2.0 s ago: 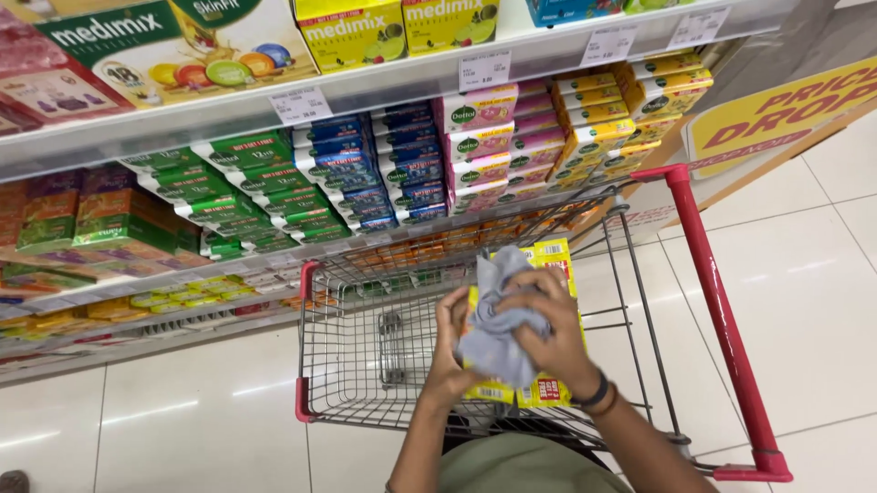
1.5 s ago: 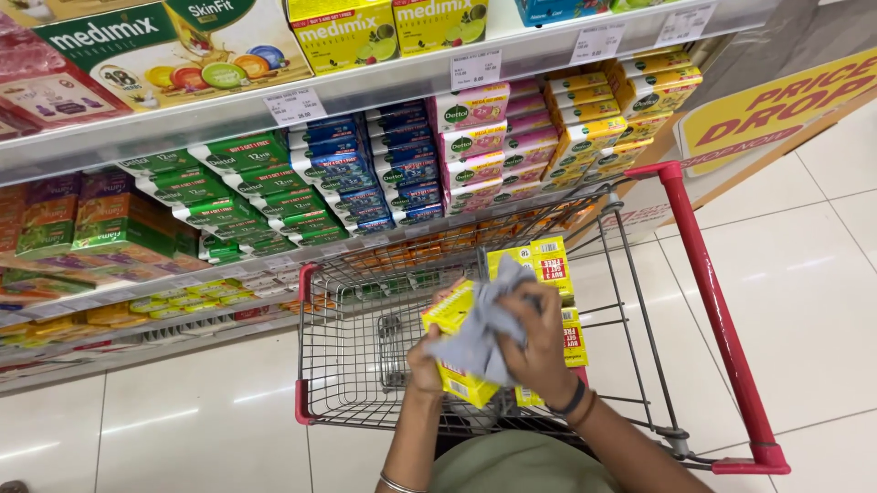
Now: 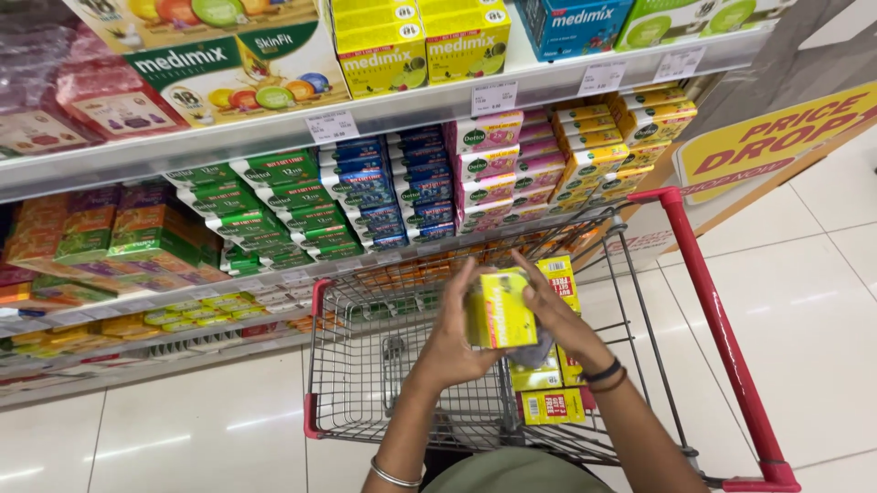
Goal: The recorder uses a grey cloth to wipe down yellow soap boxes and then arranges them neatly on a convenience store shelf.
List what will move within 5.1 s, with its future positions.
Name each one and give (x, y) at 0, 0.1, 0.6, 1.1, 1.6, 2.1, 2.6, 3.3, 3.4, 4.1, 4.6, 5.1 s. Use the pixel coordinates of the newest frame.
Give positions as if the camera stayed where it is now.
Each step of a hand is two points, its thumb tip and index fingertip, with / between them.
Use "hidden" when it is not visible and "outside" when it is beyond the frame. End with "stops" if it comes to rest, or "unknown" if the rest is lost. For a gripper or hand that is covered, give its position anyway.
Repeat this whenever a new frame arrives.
grey cloth: (532, 353) (532, 353) (532, 353) (532, 353) (532, 353) (532, 353) (532, 353) (532, 353) (532, 353) (532, 353) (532, 353) (543, 306)
yellow Medimix soap multipack: (502, 310) (516, 318) (507, 218) outside outside outside outside outside outside outside outside hidden
left hand: (514, 348)/(469, 260) (511, 352)/(496, 262) (514, 280)/(472, 220) (424, 15)/outside outside outside outside outside outside outside outside (526, 295)/(520, 260)
right hand: (526, 289)/(517, 256) (526, 293)/(513, 270) (545, 254)/(552, 193) outside outside outside outside outside outside outside outside (548, 279)/(535, 256)

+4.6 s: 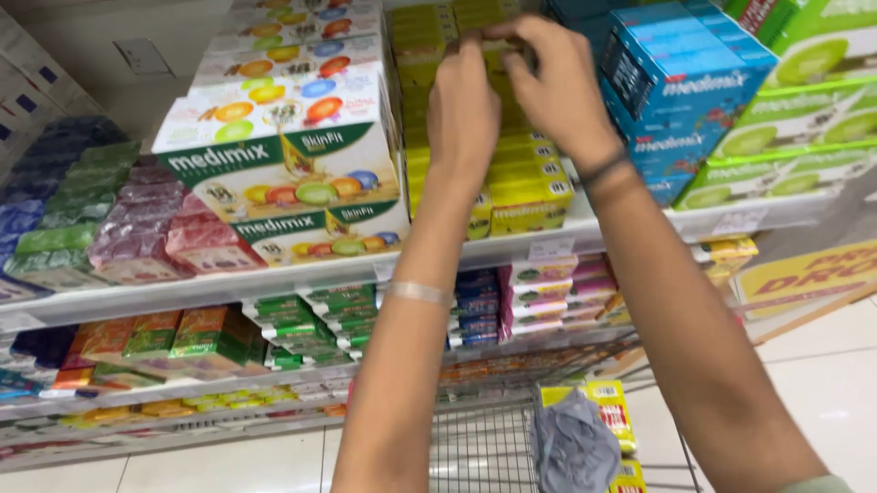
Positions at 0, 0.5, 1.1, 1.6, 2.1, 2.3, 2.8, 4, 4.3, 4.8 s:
grey cloth: (575, 442) (579, 444) (585, 449) (642, 422) (600, 403) (588, 422) (598, 413) (558, 406) (544, 418) (535, 442)
yellow Medimix soap multipack: (600, 408) (600, 408) (600, 408) (587, 423) (614, 462) (576, 442) (584, 469) (519, 438) (515, 428) (505, 440)
left hand: (476, 72)/(477, 38) (574, 435)/(567, 396) (571, 443)/(575, 419) (626, 460)/(602, 373) outside/(589, 402) (593, 478)/(545, 386) (556, 408)/(543, 407) (487, 404)/(514, 407) (476, 408)/(505, 398) (465, 427)/(488, 415)
right hand: (510, 53)/(495, 28) (599, 421)/(584, 392) (607, 490)/(601, 449) (689, 447)/(676, 415) (622, 418)/(611, 396) (603, 446)/(593, 430) (606, 449)/(607, 419) (566, 449)/(566, 429) (549, 474)/(547, 459) outside/(536, 492)

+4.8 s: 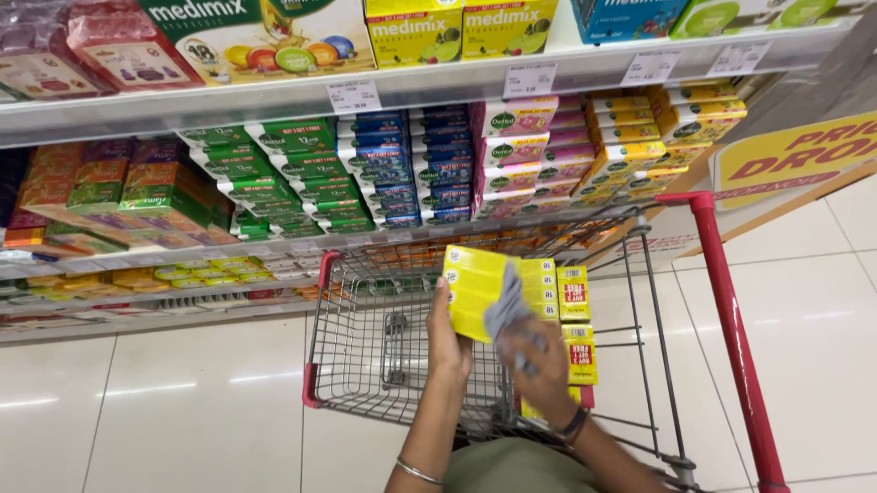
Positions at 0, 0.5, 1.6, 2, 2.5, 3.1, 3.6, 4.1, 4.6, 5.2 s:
grey cloth: (508, 310) (491, 301) (585, 288) (509, 324) (547, 288) (578, 314) (533, 304) (521, 281) stops
yellow Medimix soap multipack: (478, 292) (476, 290) (531, 322) (491, 292) (502, 334) (513, 295) (484, 282) (531, 319) (562, 147) outside
left hand: (441, 283)/(465, 277) (467, 296)/(457, 295) (523, 322)/(514, 279) (468, 299)/(510, 300) (474, 306)/(510, 299) (515, 321)/(488, 273) (510, 319)/(455, 263) (513, 349)/(519, 271) (539, 229)/(494, 141) outside
right hand: (507, 350)/(503, 333) (497, 352)/(482, 327) (578, 289)/(579, 269) (498, 334)/(509, 293) (542, 275)/(541, 269) (567, 287)/(543, 273) (538, 311)/(544, 288) (548, 308)/(516, 255) (584, 208)/(605, 128) outside

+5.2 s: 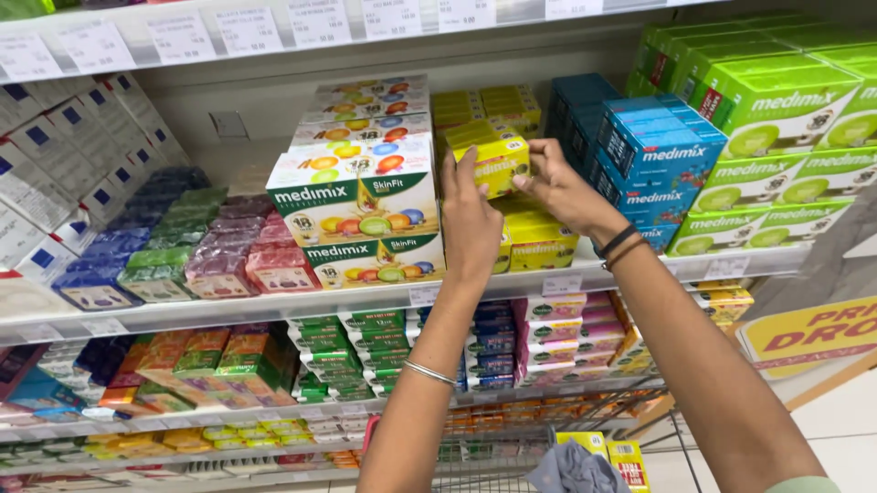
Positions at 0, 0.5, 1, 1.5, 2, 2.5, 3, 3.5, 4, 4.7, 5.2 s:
grey cloth: (575, 471) (575, 471) (575, 471) (575, 471) (572, 486) outside outside outside outside (639, 462) outside
left hand: (482, 197)/(473, 148) (481, 216)/(461, 169) (480, 214)/(454, 164) (550, 384)/(550, 363) outside/(569, 480) outside outside outside outside/(581, 458) outside outside/(542, 478)
right hand: (516, 177)/(521, 147) (497, 185)/(513, 167) (495, 179)/(504, 171) (577, 365)/(574, 352) outside/(572, 479) outside outside outside outside (617, 487)/(634, 456) outside

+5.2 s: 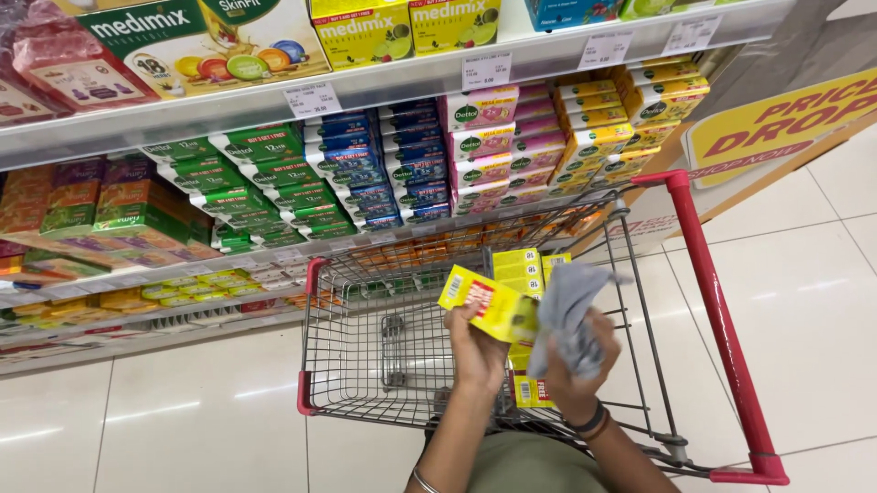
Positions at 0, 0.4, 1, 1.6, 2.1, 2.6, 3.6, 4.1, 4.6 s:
grey cloth: (570, 318) (550, 318) (553, 309) (507, 303) (544, 285) (562, 312) (541, 330) (539, 375) (551, 369)
yellow Medimix soap multipack: (489, 305) (488, 306) (511, 313) (501, 338) (518, 336) (521, 311) (498, 334) (481, 342) (484, 316)
left hand: (471, 304)/(475, 290) (483, 309)/(464, 297) (532, 352)/(515, 299) (522, 356)/(502, 315) (513, 365)/(510, 319) (514, 356)/(494, 290) (516, 361)/(500, 300) (444, 318)/(462, 288) (434, 304)/(452, 281)
right hand: (551, 337)/(585, 316) (530, 346)/(563, 332) (549, 334)/(565, 304) (525, 322)/(521, 285) (548, 316)/(548, 283) (552, 310)/(544, 291) (541, 332)/(524, 292) (544, 357)/(524, 330) (510, 346)/(499, 317)

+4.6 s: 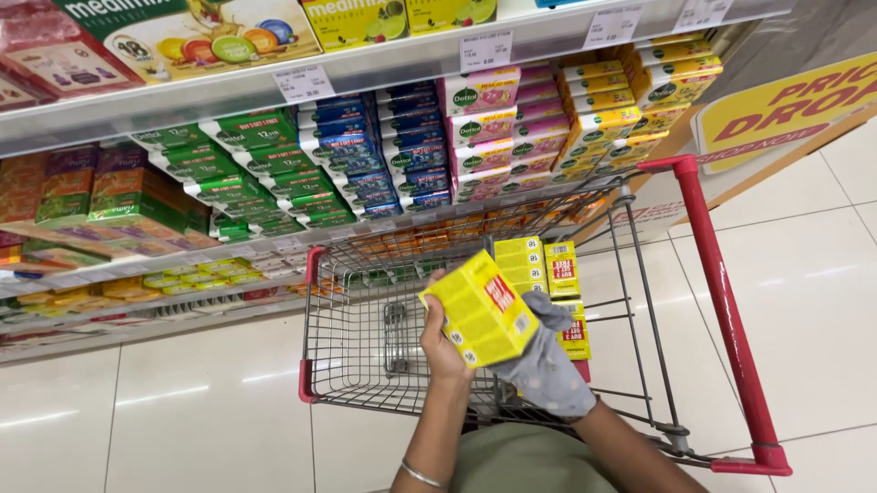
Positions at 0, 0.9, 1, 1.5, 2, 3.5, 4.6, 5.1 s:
grey cloth: (548, 363) (514, 300) (504, 296) (523, 335) (523, 335) (523, 335) (523, 335) (526, 262)
yellow Medimix soap multipack: (480, 310) (473, 278) (471, 279) (505, 297) (528, 254) outside outside outside
left hand: (430, 296)/(449, 272) (490, 302)/(437, 273) (489, 304)/(434, 272) (509, 330)/(478, 275) (508, 278)/(460, 240) outside (434, 154)/(429, 117) (527, 301)/(526, 273)
right hand: (507, 338)/(497, 308) (518, 310)/(533, 279) (510, 320)/(519, 279) (538, 261)/(514, 247) (573, 252)/(527, 234) outside (486, 161)/(489, 141) (533, 307)/(529, 274)

